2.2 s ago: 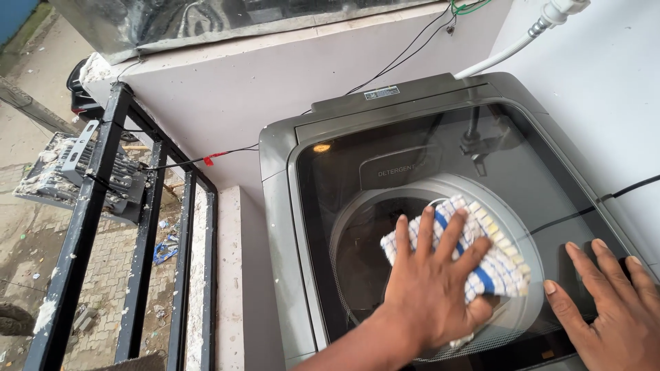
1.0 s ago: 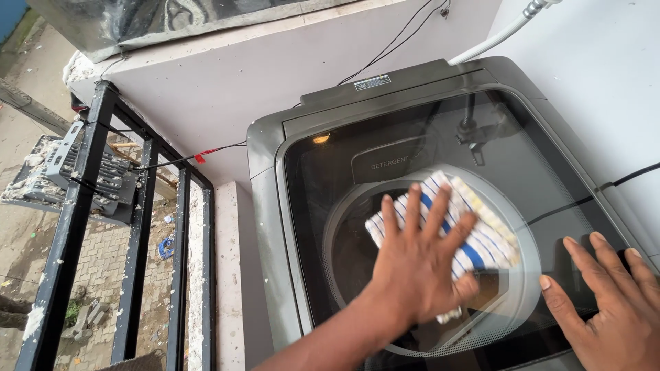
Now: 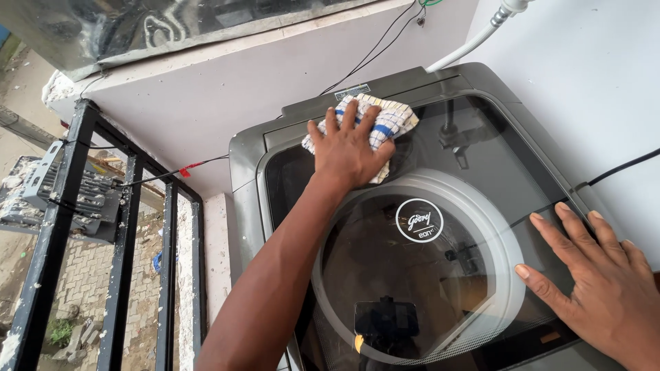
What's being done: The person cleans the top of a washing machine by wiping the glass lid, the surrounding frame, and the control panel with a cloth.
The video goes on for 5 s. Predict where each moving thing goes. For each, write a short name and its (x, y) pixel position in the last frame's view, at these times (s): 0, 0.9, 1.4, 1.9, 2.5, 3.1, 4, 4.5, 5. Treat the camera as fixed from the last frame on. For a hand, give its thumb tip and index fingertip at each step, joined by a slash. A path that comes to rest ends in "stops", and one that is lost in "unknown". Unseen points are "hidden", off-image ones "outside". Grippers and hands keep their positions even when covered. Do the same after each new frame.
white and blue checked cloth: (361, 129) (482, 120) (551, 162) (521, 177) (427, 142) (441, 164) (464, 201) (447, 329) (357, 218)
left hand: (389, 146)/(376, 107) (511, 140)/(504, 102) (590, 184)/(575, 149) (553, 210)/(552, 165) (449, 165)/(442, 124) unknown
right hand: (520, 274)/(542, 223) (540, 267)/(551, 241) (617, 247)/(620, 234) (606, 247)/(624, 225) (587, 247)/(601, 229) (569, 251)/(581, 232) (589, 242)/(594, 228) (584, 242)/(594, 228) (580, 246)/(593, 232)

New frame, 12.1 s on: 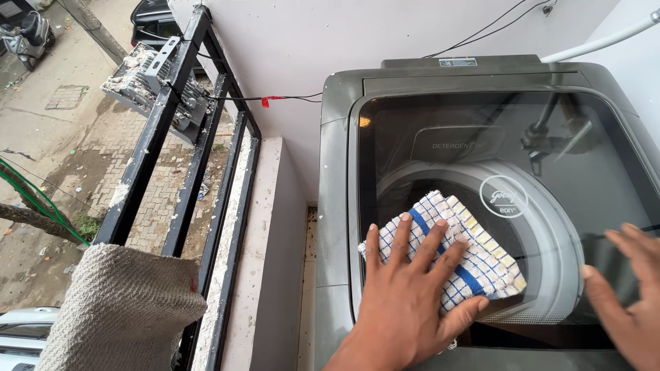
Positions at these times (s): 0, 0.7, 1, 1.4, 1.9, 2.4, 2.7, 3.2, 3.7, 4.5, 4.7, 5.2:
white and blue checked cloth: (443, 258) (447, 259) (568, 211) (549, 182) (416, 186) (446, 285) (574, 271) (498, 344) (605, 342) (595, 367) outside outside
left hand: (473, 296)/(453, 237) (401, 267)/(383, 231) (400, 268)/(383, 235) (387, 263)/(375, 231) (373, 264)/(356, 224) (359, 264)/(347, 222) (350, 260)/(346, 225) (335, 268)/(341, 237) (386, 309)/(372, 287) (428, 369)/(406, 340) (424, 369)/(405, 343) outside/(402, 357)
right hand: (563, 262)/(594, 229) (411, 276)/(407, 211) (520, 223)/(542, 178) (502, 185)/(526, 145) (378, 201)/(385, 154) (404, 311)/(396, 252) (526, 289)/(533, 234) outside/(449, 320) outside/(568, 343) outside/(533, 351) outside/(507, 361) outside/(486, 359)

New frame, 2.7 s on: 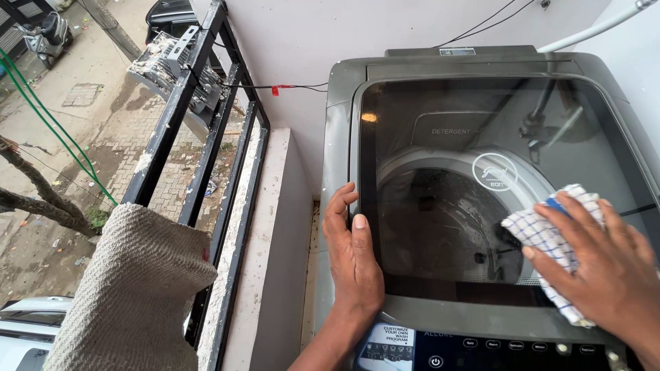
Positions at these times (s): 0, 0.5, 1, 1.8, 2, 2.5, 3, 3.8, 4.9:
white and blue checked cloth: (565, 247) (490, 304) (593, 313) (580, 329) (559, 332) (528, 328) (592, 331) (638, 344) outside
left hand: (360, 221)/(356, 195) (346, 228)/(352, 205) (390, 266)/(378, 250) (426, 315)/(407, 292) (422, 316)/(406, 295) (414, 322)/(402, 305) (406, 323)/(399, 305) (411, 307)/(404, 292) (495, 326)/(486, 296)
right hand: (521, 264)/(528, 216) (469, 336)/(447, 283) (572, 350)/(558, 314) (542, 362)/(523, 316) outside/(498, 320) (488, 348)/(479, 317) (555, 332)/(557, 313) (568, 329)/(579, 314) (631, 347)/(614, 307)

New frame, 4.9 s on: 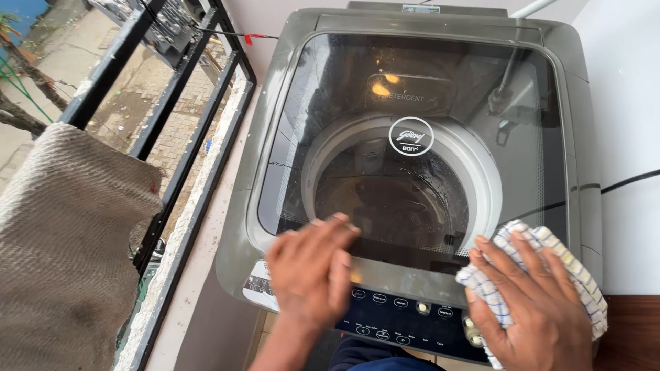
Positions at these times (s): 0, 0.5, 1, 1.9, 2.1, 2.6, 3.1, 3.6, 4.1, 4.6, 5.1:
white and blue checked cloth: (531, 291) (512, 287) (504, 290) (465, 285) (448, 277) (409, 275) (403, 257) (474, 178) (466, 185) (393, 260) (535, 314)
left hand: (339, 248)/(341, 224) (384, 298)/(391, 265) (304, 275)/(306, 243) (298, 281)/(303, 247) (299, 281)/(299, 249) (298, 282)/(286, 256) (294, 286)/(287, 259) (300, 250)/(294, 216) (326, 207)/(308, 171) (287, 201)/(306, 195) (298, 203)/(317, 210)
right hand: (475, 289)/(477, 256) (456, 298)/(464, 272) (446, 289)/(457, 265) (398, 307)/(409, 251) (383, 297)/(391, 241) (363, 312)/(372, 245) (382, 258)/(367, 217) (441, 163)/(447, 134) (423, 196)/(443, 143) (357, 297)/(339, 235) (501, 340)/(516, 295)

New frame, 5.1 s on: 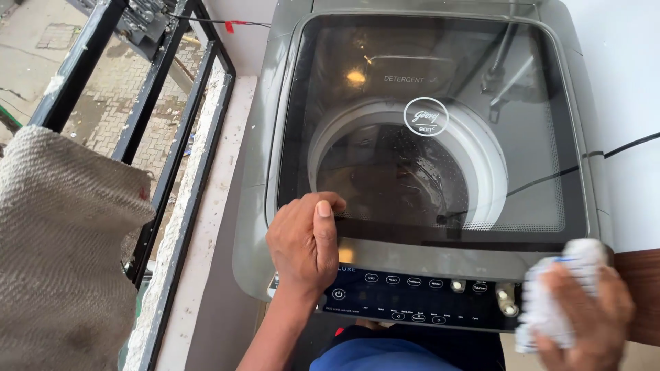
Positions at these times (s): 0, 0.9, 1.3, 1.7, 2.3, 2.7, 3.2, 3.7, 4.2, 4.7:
white and blue checked cloth: (565, 294) (445, 320) (366, 317) (453, 319) (341, 330) (407, 326) (408, 273) (493, 268) (484, 263) (406, 242)
left hand: (323, 201)/(340, 207) (319, 209)/(342, 221) (331, 205)/(331, 209) (324, 204)/(330, 218) (280, 209)/(325, 233) (281, 213)/(331, 235) (272, 219)/(334, 226) (337, 213)/(341, 232) (334, 206)/(343, 230) (328, 198)/(340, 220)
right hand: (532, 323)/(543, 276) (415, 360)/(400, 309) (348, 369)/(323, 325) (423, 358)/(411, 321) outside/(304, 356) (398, 351)/(373, 318) (363, 307)/(356, 251) (474, 297)/(482, 243) (462, 297)/(476, 246) (361, 290)/(367, 225)

